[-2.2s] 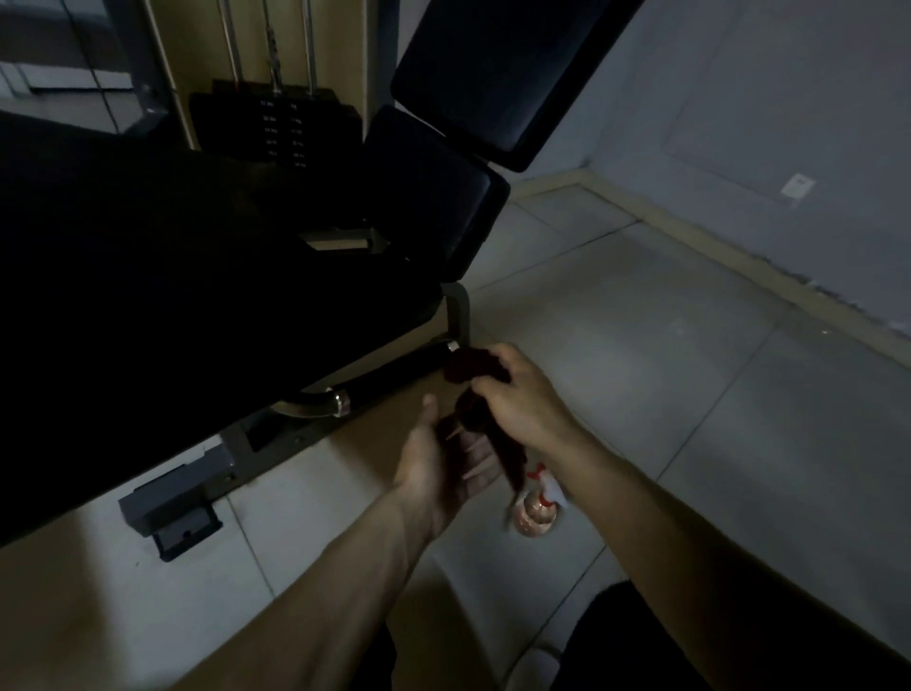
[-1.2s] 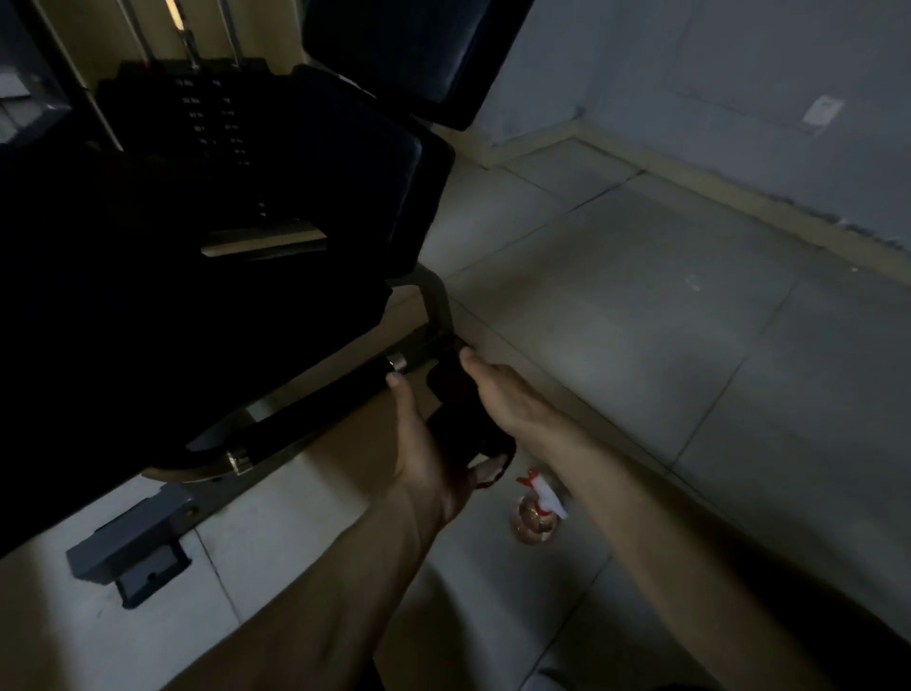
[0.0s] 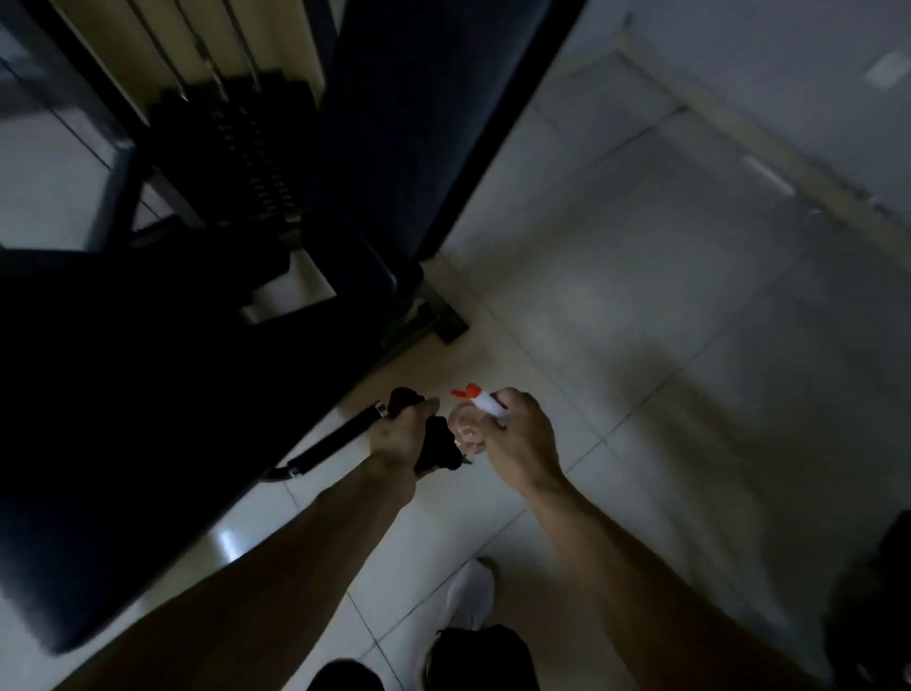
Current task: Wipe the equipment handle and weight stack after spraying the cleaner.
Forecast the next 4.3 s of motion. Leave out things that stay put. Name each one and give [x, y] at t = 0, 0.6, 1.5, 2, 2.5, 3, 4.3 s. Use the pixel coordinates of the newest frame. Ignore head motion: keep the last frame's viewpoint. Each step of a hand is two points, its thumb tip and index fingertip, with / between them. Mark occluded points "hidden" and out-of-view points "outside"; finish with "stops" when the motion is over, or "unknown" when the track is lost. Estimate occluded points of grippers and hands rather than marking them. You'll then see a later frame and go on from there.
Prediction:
dark cleaning cloth: [431, 439] [178, 189] [169, 197] [234, 238] [216, 232] [226, 237] [58, 224]
clear spray bottle with white and red nozzle: [473, 419] [236, 167] [223, 160] [249, 166] [266, 199] [294, 196] [68, 184]
left hand: [440, 407]/[431, 419] [148, 117]/[214, 168] [178, 194]/[175, 207] [239, 240]/[220, 239] [221, 224]/[211, 227] [233, 233]/[228, 232] [86, 213]/[77, 217]
right hand: [481, 418]/[485, 413] [207, 186]/[203, 162] [182, 122]/[167, 102] [223, 156]/[204, 150] [257, 195]/[245, 185] [282, 190]/[282, 192] [37, 162]/[37, 153]

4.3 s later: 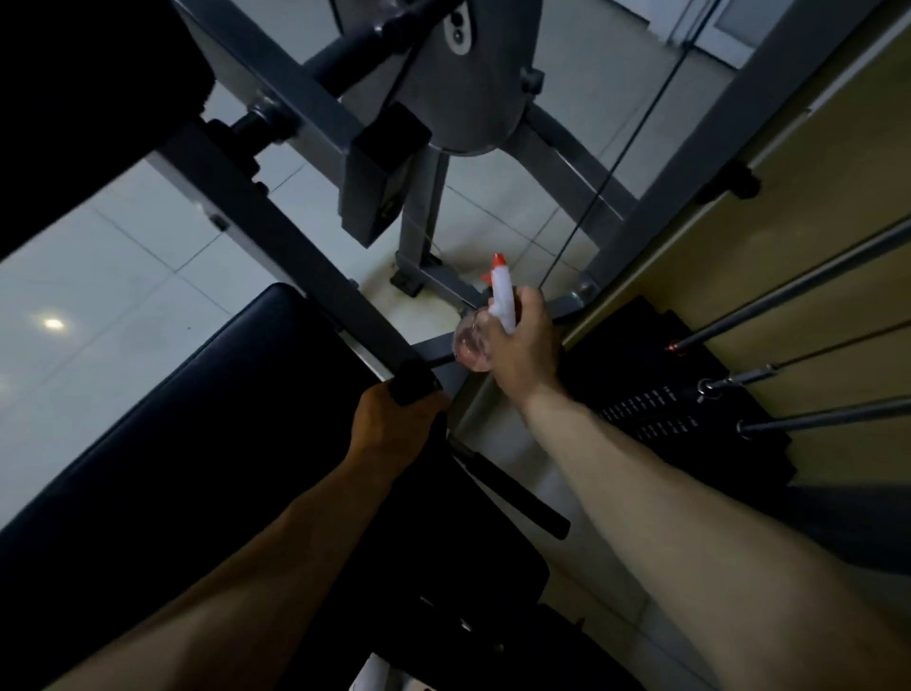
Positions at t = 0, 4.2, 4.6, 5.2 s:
dark cleaning cloth: [413, 382] [494, 475] [564, 512] [508, 488]
clear spray bottle with white and red nozzle: [484, 328] [467, 319] stops
right hand: [487, 310]/[502, 299] [501, 497]/[493, 486] [562, 516]/[553, 504] [477, 467]/[483, 495]

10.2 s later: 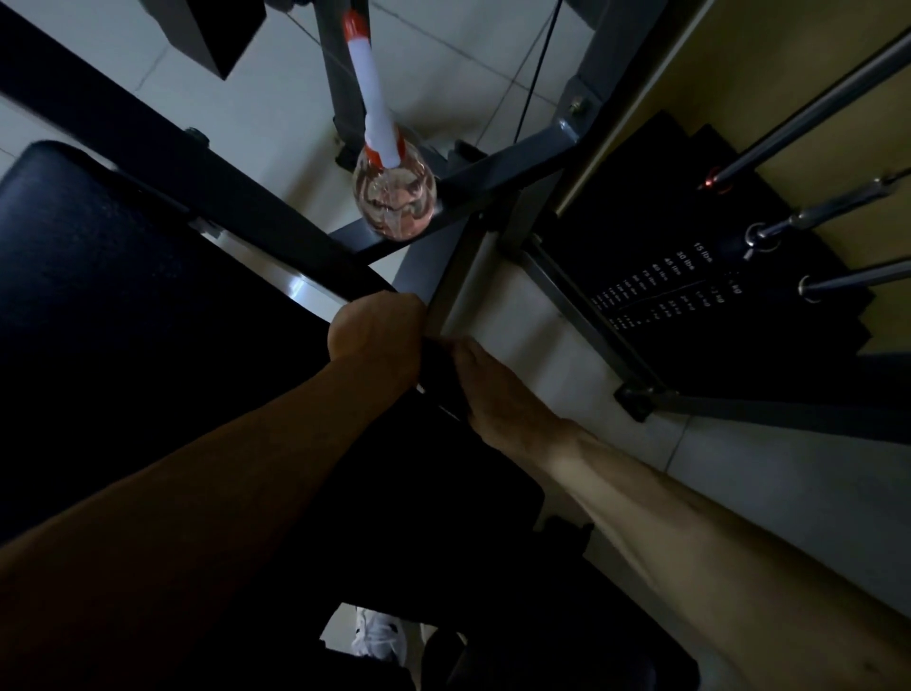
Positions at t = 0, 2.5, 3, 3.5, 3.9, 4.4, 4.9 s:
dark cleaning cloth: hidden hidden hidden [421, 356] [393, 519] [228, 234] [329, 171]

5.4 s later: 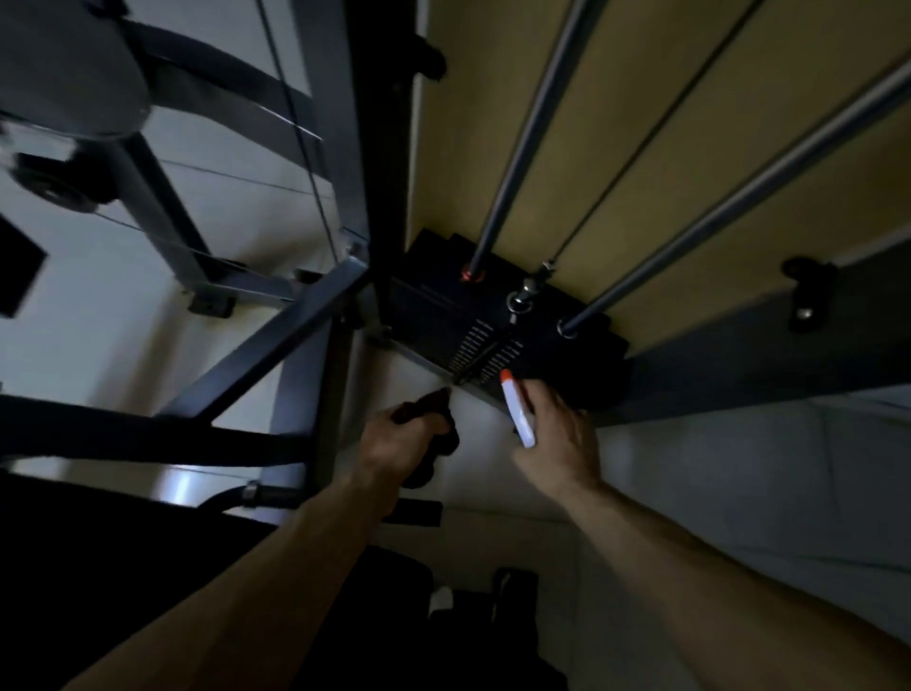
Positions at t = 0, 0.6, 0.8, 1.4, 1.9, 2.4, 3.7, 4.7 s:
dark cleaning cloth: [430, 427] [424, 364] [426, 372] [262, 405] [247, 421] [426, 407] [468, 395] [475, 409]
clear spray bottle with white and red nozzle: [527, 427] [522, 465] [518, 462] [346, 336] [271, 300] [279, 304] stops
weight selector pin with coiled cord: [455, 379] [455, 379] [455, 379] [455, 379] [455, 379] [455, 379] [449, 366] [448, 362]
left hand: [443, 427]/[443, 435] [423, 337]/[436, 328] [425, 345]/[443, 343] [263, 376]/[284, 384] [244, 391]/[256, 403] [383, 361]/[440, 390] [459, 360]/[458, 368] [457, 359]/[458, 372]
right hand: [516, 447]/[514, 397] [501, 428]/[500, 411] [494, 424]/[493, 405] [317, 312]/[336, 298] [228, 295]/[255, 264] [416, 395]/[421, 376] [485, 373]/[463, 376] [480, 393]/[464, 391]

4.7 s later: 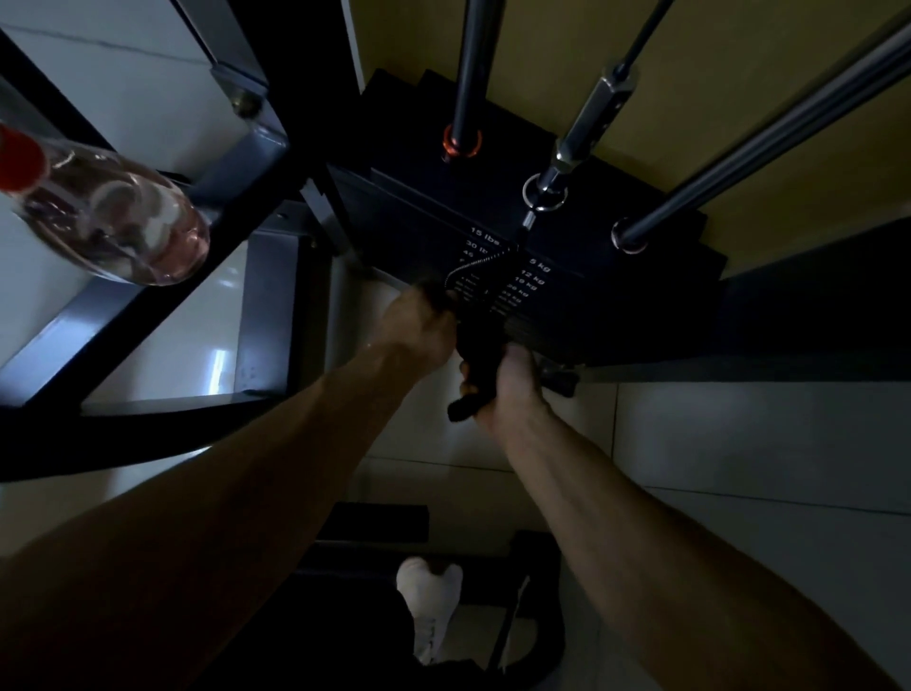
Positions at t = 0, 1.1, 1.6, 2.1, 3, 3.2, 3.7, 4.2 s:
dark cleaning cloth: [480, 363] [465, 327] [521, 391] [455, 348] [443, 357] [449, 348] [450, 346] [514, 409]
weight selector pin with coiled cord: [438, 298] [418, 313] [422, 313] [421, 309] [421, 307] [419, 300] [416, 304] [458, 329]
left hand: [448, 293]/[452, 312] [425, 308]/[428, 311] [433, 305]/[440, 318] [424, 304]/[432, 317] [432, 296]/[440, 309] [430, 291]/[437, 301] [427, 297]/[432, 303] [431, 326]/[427, 337]
right hand: [487, 340]/[463, 338] [479, 347]/[464, 309] [533, 340]/[554, 337] [469, 284]/[485, 309] [457, 293]/[462, 319] [448, 285]/[441, 303] [450, 284]/[447, 307] [538, 352]/[544, 375]

